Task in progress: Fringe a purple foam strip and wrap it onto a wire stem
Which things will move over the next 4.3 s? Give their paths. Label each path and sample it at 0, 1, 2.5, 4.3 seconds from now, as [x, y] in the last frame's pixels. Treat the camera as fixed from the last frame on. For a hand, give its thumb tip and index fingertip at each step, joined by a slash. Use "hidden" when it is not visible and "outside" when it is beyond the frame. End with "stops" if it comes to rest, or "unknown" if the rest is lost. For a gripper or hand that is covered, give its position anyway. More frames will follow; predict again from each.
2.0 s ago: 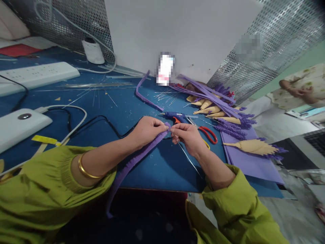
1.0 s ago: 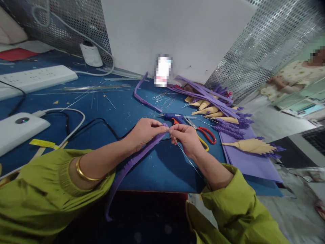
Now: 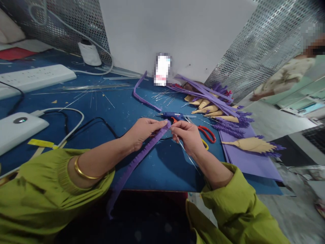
fringed purple foam strip: [134, 163] [136, 168] [134, 166] [138, 168]
thin wire stem: [186, 153] hidden [182, 158] hidden
left hand: [170, 124]/[167, 131] [169, 129]/[160, 134] [168, 121]/[166, 126] unknown
right hand: [170, 129]/[172, 129] [171, 129]/[167, 131] [165, 133]/[167, 135] [172, 131]/[165, 128]

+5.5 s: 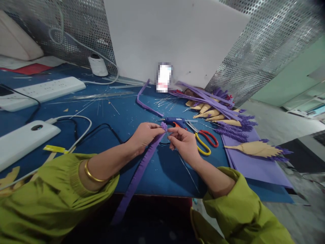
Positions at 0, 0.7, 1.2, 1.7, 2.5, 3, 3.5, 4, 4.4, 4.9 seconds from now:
fringed purple foam strip: [141, 171] [138, 172] [136, 171] [133, 175] [133, 170] [134, 167] [133, 168] [132, 169] stops
thin wire stem: [185, 164] [184, 162] [179, 160] [178, 155] [179, 151] [181, 154] stops
blue hot glue gun: [176, 122] [176, 122] [177, 122] [189, 110] [204, 114] [178, 132] [177, 132] [176, 134] stops
left hand: [168, 131]/[164, 133] [170, 127]/[166, 134] [166, 123]/[165, 127] [164, 119]/[162, 123] [160, 118]/[159, 121] [160, 115]/[159, 120] [161, 115]/[161, 120] stops
right hand: [168, 137]/[168, 132] [167, 137]/[167, 130] [183, 123]/[188, 129] [191, 119]/[191, 117] [196, 118]/[192, 119] [172, 143]/[176, 143] [171, 142]/[178, 143] [170, 143]/[179, 144] [169, 144]/[181, 145] [169, 145]/[183, 145]

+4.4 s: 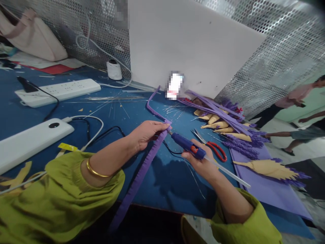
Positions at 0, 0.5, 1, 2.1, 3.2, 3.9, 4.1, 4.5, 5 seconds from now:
fringed purple foam strip: [139, 176] [138, 177] [138, 175] [140, 175] [139, 175] [139, 181] [140, 181] [141, 182] [141, 184]
thin wire stem: [188, 167] [188, 167] [188, 168] [189, 170] [185, 162] [193, 173] stops
blue hot glue gun: [187, 145] [187, 146] [186, 147] [184, 150] [202, 133] [181, 129] stops
left hand: [172, 124]/[171, 129] [173, 124]/[172, 128] [173, 124]/[171, 128] [173, 124]/[171, 128] [171, 125]/[169, 128] [176, 130]/[175, 134] [179, 134]/[179, 136] [182, 139]/[182, 141] [182, 140]/[182, 143]
right hand: [179, 154]/[191, 156] [178, 155]/[192, 156] [178, 157]/[191, 158] [177, 159]/[192, 161] [202, 136]/[194, 141] [184, 134]/[186, 132] [185, 136]/[181, 137] [180, 141]/[180, 143] [179, 143]/[181, 145]

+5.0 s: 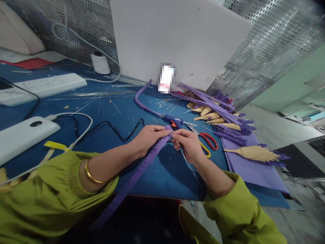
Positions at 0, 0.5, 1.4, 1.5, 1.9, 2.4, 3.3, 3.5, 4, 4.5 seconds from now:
thin wire stem: [186, 162] [191, 166] [190, 170] [190, 170] [194, 177] [193, 172] [190, 166] [190, 165] [191, 164] [196, 174]
left hand: [174, 132]/[174, 135] [172, 136]/[170, 141] [170, 132]/[168, 139] [171, 132]/[168, 139] [172, 133]/[168, 137] [171, 131]/[164, 138] [170, 135]/[164, 142] [170, 135]/[164, 143] [172, 134]/[170, 140] [171, 136]/[169, 142]

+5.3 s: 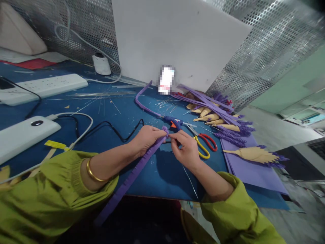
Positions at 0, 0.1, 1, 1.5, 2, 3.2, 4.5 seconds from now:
fringed purple foam strip: [134, 175] [133, 174] [133, 174] [130, 175] [129, 174] [134, 174] [142, 174]
left hand: [168, 135]/[164, 140] [168, 135]/[164, 141] [168, 131]/[165, 137] [169, 134]/[166, 137] [171, 134]/[168, 135] [175, 137]/[170, 136] [173, 135]/[165, 139]
right hand: [174, 140]/[167, 138] [173, 142]/[167, 138] [169, 138]/[170, 143] [168, 142]/[170, 146] [169, 142]/[171, 146] [171, 137]/[172, 139] [175, 138]/[169, 138]

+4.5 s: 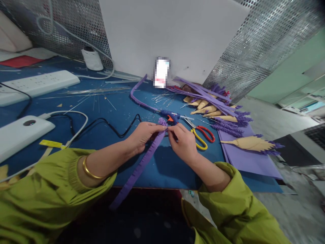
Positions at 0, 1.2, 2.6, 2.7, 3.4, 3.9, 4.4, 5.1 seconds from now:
fringed purple foam strip: [140, 167] [137, 166] [137, 169] [137, 169] [133, 171] [131, 170] [134, 167] [135, 167]
thin wire stem: hidden [181, 160] [183, 157] [181, 158] [181, 158] [181, 158] [185, 158] [182, 153]
left hand: [169, 128]/[161, 133] [170, 127]/[166, 128] [168, 128]/[165, 131] [168, 128]/[165, 132] [169, 128]/[167, 128] [171, 128]/[166, 129] [167, 123]/[165, 128] [166, 120]/[164, 126]
right hand: [171, 131]/[166, 132] [167, 134]/[166, 124] [168, 133]/[168, 122] [167, 134]/[167, 123] [168, 134]/[167, 123] [167, 135]/[167, 123] [167, 134]/[166, 125] [170, 121]/[173, 128]

